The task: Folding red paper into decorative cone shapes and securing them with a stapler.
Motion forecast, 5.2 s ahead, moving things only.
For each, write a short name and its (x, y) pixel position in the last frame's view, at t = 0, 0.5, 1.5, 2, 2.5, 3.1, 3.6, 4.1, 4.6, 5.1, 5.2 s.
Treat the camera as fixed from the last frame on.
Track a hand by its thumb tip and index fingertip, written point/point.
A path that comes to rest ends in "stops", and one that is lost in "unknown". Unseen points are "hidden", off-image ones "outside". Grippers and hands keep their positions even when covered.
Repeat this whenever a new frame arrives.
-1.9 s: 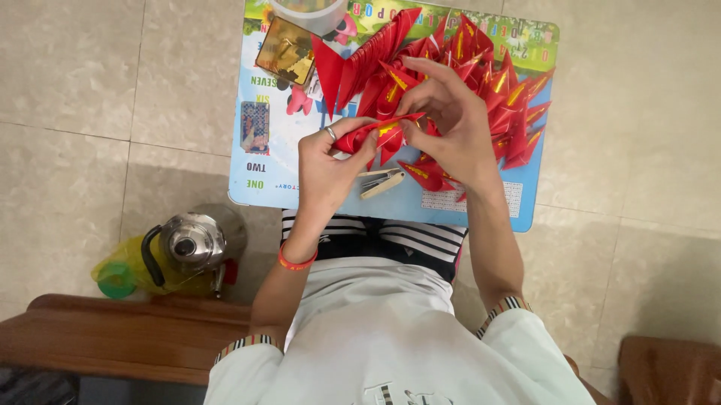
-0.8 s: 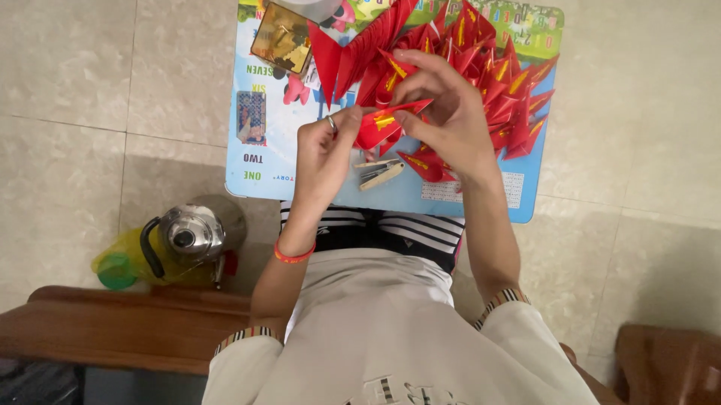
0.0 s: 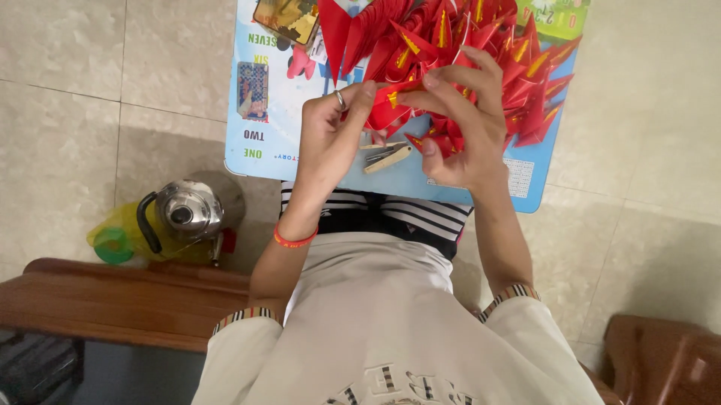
red paper cone with gold stripe: (393, 102) (395, 101) (403, 84) (401, 98) stops
red paper cone with gold stripe: hidden hidden hidden hidden (367, 102) (367, 102) (366, 98) (353, 96) (358, 94) stops
left hand: (371, 89)/(392, 98) (369, 91)/(390, 92) (382, 98)/(395, 79) (375, 110)/(389, 93) (321, 114)/(337, 98) (350, 118)/(345, 100) (351, 116)/(349, 101) (337, 114)/(333, 97) (334, 119)/(330, 102) (331, 118)/(330, 103) (329, 111)/(328, 98)
right hand: (416, 132)/(424, 79) (449, 130)/(458, 71) (397, 127)/(419, 76) (428, 129)/(447, 69) (419, 135)/(418, 82) (414, 142)/(412, 105) (397, 149)/(392, 116) (365, 128)/(365, 87) (355, 138)/(349, 86) (369, 126)/(368, 78) (372, 124)/(374, 72)

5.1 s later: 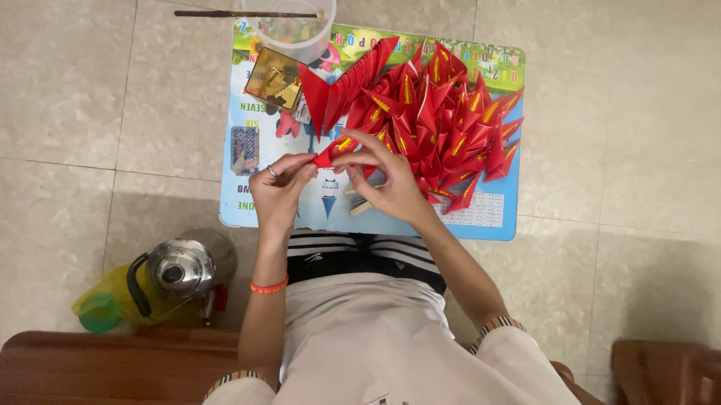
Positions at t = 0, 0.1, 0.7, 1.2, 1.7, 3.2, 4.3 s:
red paper cone with gold stripe: (337, 150) (340, 148) (342, 127) (300, 119) (314, 156) stops
left hand: (315, 166)/(313, 154) (312, 161)/(311, 149) (317, 140)/(315, 128) (279, 140)/(275, 130) (303, 163)/(301, 153) (337, 120)/(327, 115) (321, 124)/(317, 114)
right hand: (348, 171)/(344, 130) (351, 169)/(349, 125) (363, 144)/(379, 97) (381, 91)/(378, 58) (351, 80)/(342, 73) (330, 83)/(330, 70) (340, 97)/(326, 66)

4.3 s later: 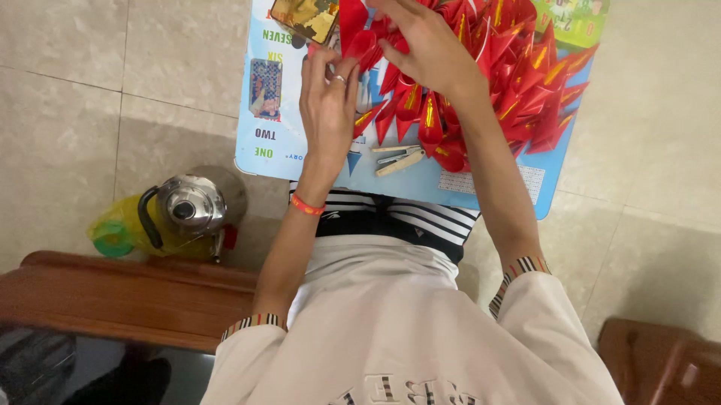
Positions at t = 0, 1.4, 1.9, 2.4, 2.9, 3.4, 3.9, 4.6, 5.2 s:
red paper cone: (363, 49) (301, 38) (312, 37) (340, 47) (367, 86) (364, 98) (370, 106) stops
left hand: (356, 72)/(354, 60) (297, 65)/(302, 48) (306, 65)/(312, 51) (323, 64)/(330, 51) (346, 86)/(361, 70) (345, 89)/(360, 78) (343, 95)/(360, 87) stops

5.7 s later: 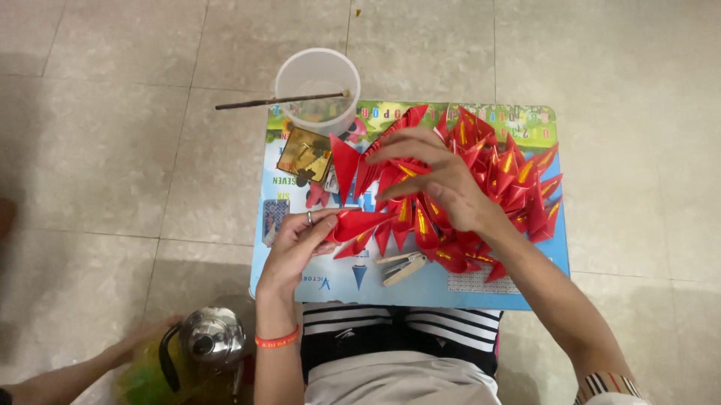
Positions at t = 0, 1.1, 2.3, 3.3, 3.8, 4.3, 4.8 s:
red paper cone: (356, 223) (315, 212) (292, 222) (293, 224) (293, 221) stops
left hand: (333, 221)/(345, 211) (295, 211)/(306, 200) (269, 224)/(283, 214) (270, 225)/(283, 214) (271, 222)/(284, 212) stops
right hand: (423, 188)/(383, 198) (374, 215)/(343, 200) (319, 145)/(312, 146) (315, 143)/(311, 143) (313, 148)/(309, 146) (318, 153)/(308, 145) (318, 151)/(308, 147)

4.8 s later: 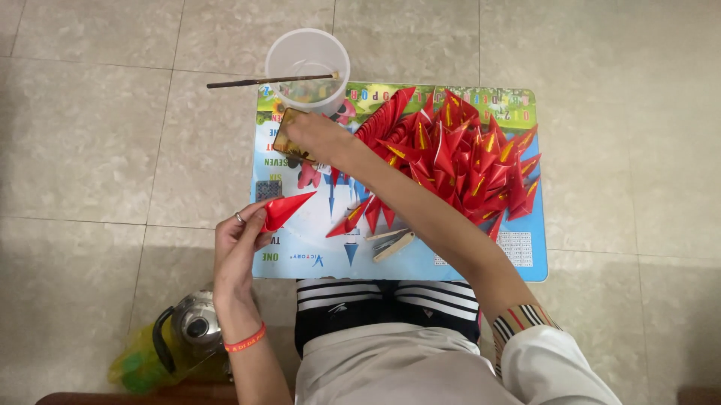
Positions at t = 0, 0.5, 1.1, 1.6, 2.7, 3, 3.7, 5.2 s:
red paper cone: (284, 209) (289, 207) (290, 204) (315, 185) (356, 185) (359, 185) (368, 192) (395, 181)
small gold foil strip: hidden hidden (297, 134) hidden hidden hidden hidden (404, 190)
left hand: (261, 211)/(272, 201) (267, 213)/(279, 201) (270, 210)/(278, 197) (294, 196)/(303, 184) (334, 195)/(344, 183) (336, 192)/(347, 180) (344, 200)/(351, 190) (386, 205)/(385, 193)
right hand: (306, 141)/(296, 136) (306, 138)/(295, 126) (302, 137)/(288, 112) (328, 172)/(310, 122) (354, 178)/(351, 136) (367, 184)/(362, 147) (377, 193)/(377, 163) (401, 199)/(415, 156)

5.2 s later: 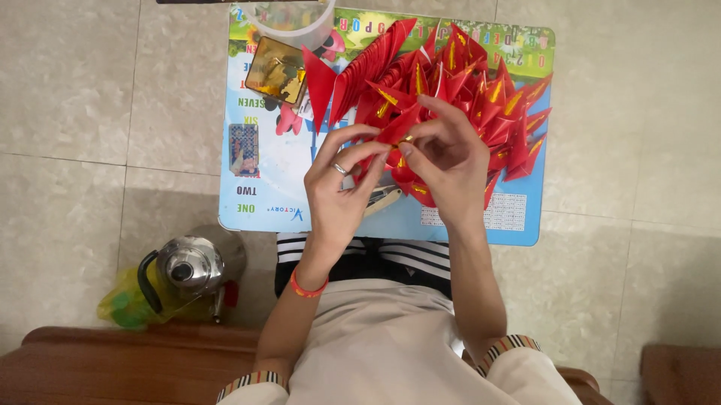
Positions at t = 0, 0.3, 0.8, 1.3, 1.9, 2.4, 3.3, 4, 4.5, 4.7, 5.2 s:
red paper cone: (397, 128) (400, 140) (403, 152) (400, 148) (402, 153) (390, 160) (387, 162) (385, 161) (371, 151) stops
small gold foil strip: (407, 139) (404, 151) (410, 131) (396, 150) (404, 151) (402, 154) (402, 157) (396, 157) (373, 145) stops
left hand: (385, 156)/(384, 143) (388, 163)/(387, 151) (396, 173)/(378, 125) (399, 169)/(389, 134) (393, 169)/(390, 148) (396, 161)/(390, 154) (388, 165)/(389, 151) (392, 169)/(391, 148) (314, 153)/(323, 146) (297, 139)/(297, 128) (345, 112)/(340, 99)
right hand: (402, 149)/(423, 98) (409, 144)/(429, 95) (407, 131)/(438, 90) (404, 146)/(438, 91) (411, 146)/(440, 95) (415, 151)/(437, 102) (411, 158)/(428, 101) (410, 154)/(422, 107) (391, 111)/(392, 48) (387, 110)/(392, 42) (395, 95)/(400, 47)

